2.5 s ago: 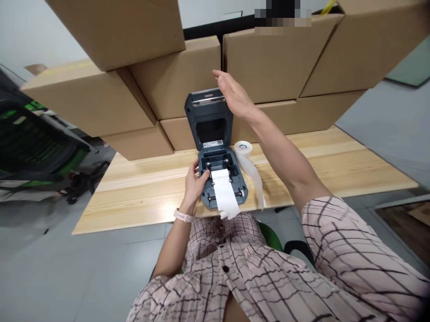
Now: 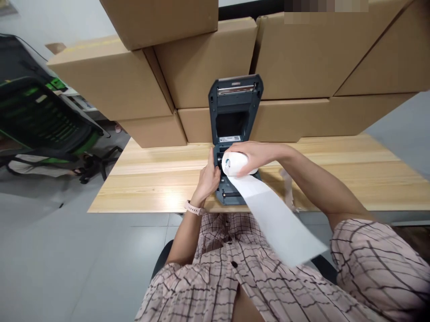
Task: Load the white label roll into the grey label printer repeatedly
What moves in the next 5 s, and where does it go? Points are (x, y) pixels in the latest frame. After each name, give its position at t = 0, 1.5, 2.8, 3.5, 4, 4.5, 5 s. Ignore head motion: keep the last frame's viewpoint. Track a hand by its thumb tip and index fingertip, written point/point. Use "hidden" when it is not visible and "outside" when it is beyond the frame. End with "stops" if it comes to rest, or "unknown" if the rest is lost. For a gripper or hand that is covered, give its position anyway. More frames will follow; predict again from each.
grey label printer: (235, 157) (234, 156) (238, 158) (238, 169) stops
left hand: (219, 167)/(211, 147) (219, 164)/(216, 149) (231, 199)/(209, 177) (230, 181)/(216, 163) (229, 190)/(206, 167) (246, 219)/(244, 224) (218, 209)/(221, 219)
right hand: (238, 176)/(227, 160) (230, 203)/(225, 190) (278, 96)/(250, 103) (252, 188)/(266, 162) (253, 190)/(261, 164) (252, 189)/(263, 163) (248, 183)/(236, 183)

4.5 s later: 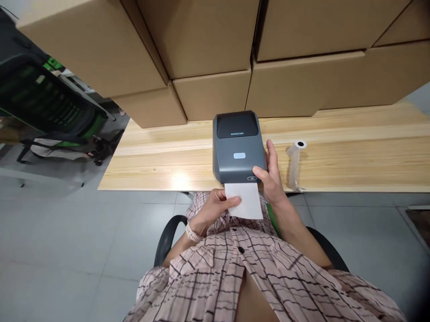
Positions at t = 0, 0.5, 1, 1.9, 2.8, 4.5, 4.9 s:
grey label printer: (239, 148) (236, 149) (237, 147) (237, 128) (236, 128) (236, 135) (237, 134)
large white label roll: (234, 142) (234, 142) (234, 142) (234, 142) (234, 143) (266, 118) (266, 118)
small white label roll: (299, 147) (299, 147) (299, 147) hidden hidden hidden (234, 149)
left hand: (243, 197)/(242, 202) (215, 187)/(219, 197) (214, 167)/(211, 148) (216, 128)/(205, 113) (218, 150)/(222, 140) stops
right hand: (252, 167)/(267, 139) (247, 161)/(235, 161) (277, 165)/(269, 144) (287, 6)/outside (235, 153)/(221, 133) unknown

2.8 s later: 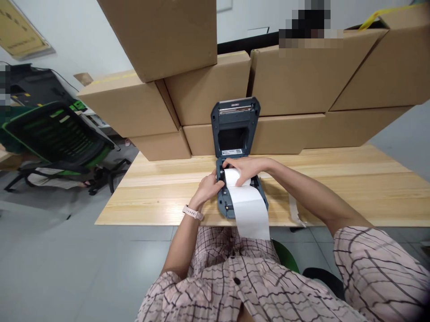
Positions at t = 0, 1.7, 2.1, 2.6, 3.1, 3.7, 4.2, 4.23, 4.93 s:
large white label roll: (236, 177) (263, 158) stops
left hand: (221, 183)/(225, 174) (221, 184)/(225, 171) (222, 183)/(224, 171) (222, 183)/(223, 170) (225, 180)/(220, 170) (225, 180)/(220, 168) (227, 179)/(221, 168) (227, 179)/(221, 168) (235, 196)/(237, 185)

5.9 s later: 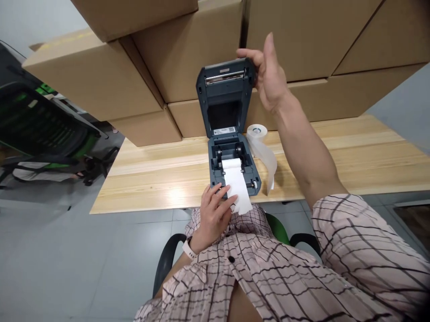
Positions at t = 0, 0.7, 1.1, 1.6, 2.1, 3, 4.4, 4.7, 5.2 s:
grey label printer: (230, 148) (233, 162) (233, 164) (234, 164) (232, 162) (233, 159) (232, 149) stops
small white label roll: (232, 165) hidden hidden hidden hidden hidden (231, 163) (231, 163) (315, 156)
left hand: (226, 204)/(236, 197) (220, 206)/(211, 191) (219, 179)/(209, 161) (219, 185)/(209, 164) (229, 202)/(240, 201) (240, 193)/(202, 170) (239, 195)/(212, 168) (226, 180)/(222, 165) (213, 166)/(219, 169)
right hand: (271, 32)/(238, 49) (251, 179)/(251, 158) (251, 180)/(256, 157) (251, 182)/(258, 159) (252, 182)/(242, 170) (257, 159)/(239, 135) (226, 160)/(225, 165) (226, 165)/(224, 167) (314, 157)/(296, 146)

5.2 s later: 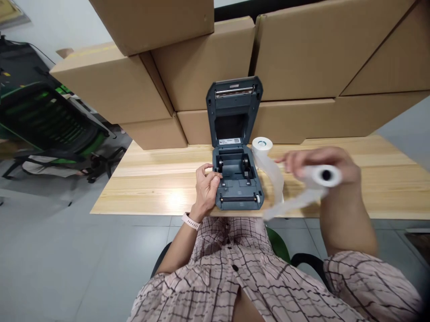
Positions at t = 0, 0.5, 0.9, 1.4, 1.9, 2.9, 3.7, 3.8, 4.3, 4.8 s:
large white label roll: (261, 148) (261, 148) (261, 148) (265, 145) (230, 166) (232, 170) (232, 166) stops
small white label roll: (321, 176) (286, 174) stops
right hand: (320, 177)/(301, 164) (285, 180)/(280, 164) (287, 164)/(281, 150) (262, 153)/(255, 143) (238, 180)/(228, 164) (230, 181)/(230, 168) (237, 214)/(227, 200) (235, 212)/(228, 201) (229, 207)/(228, 201) (225, 214)/(226, 202)

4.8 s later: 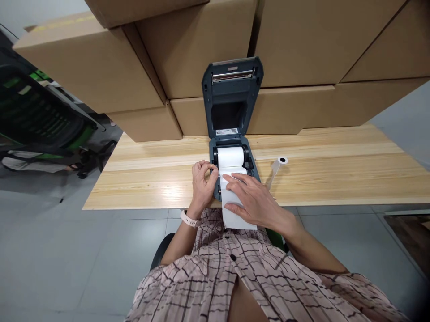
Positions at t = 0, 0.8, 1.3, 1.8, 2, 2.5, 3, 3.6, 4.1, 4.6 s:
grey label printer: (231, 148) (233, 150) (235, 163) (234, 164) (234, 163) (234, 164) (234, 169) (234, 171) (235, 169) (237, 156)
left hand: (216, 168)/(217, 171) (231, 193)/(204, 169) (217, 183)/(197, 158) (225, 181)/(208, 163) (224, 181)/(210, 163) (238, 218)/(229, 233) unknown
right hand: (223, 205)/(224, 193) (277, 43)/(246, 54) (256, 182)/(245, 176) (251, 182)/(256, 159) (251, 183)/(258, 158) (249, 180)/(256, 157) (242, 182)/(232, 174) (259, 184)/(252, 163) (261, 191)/(258, 170) (273, 136)/(269, 98)

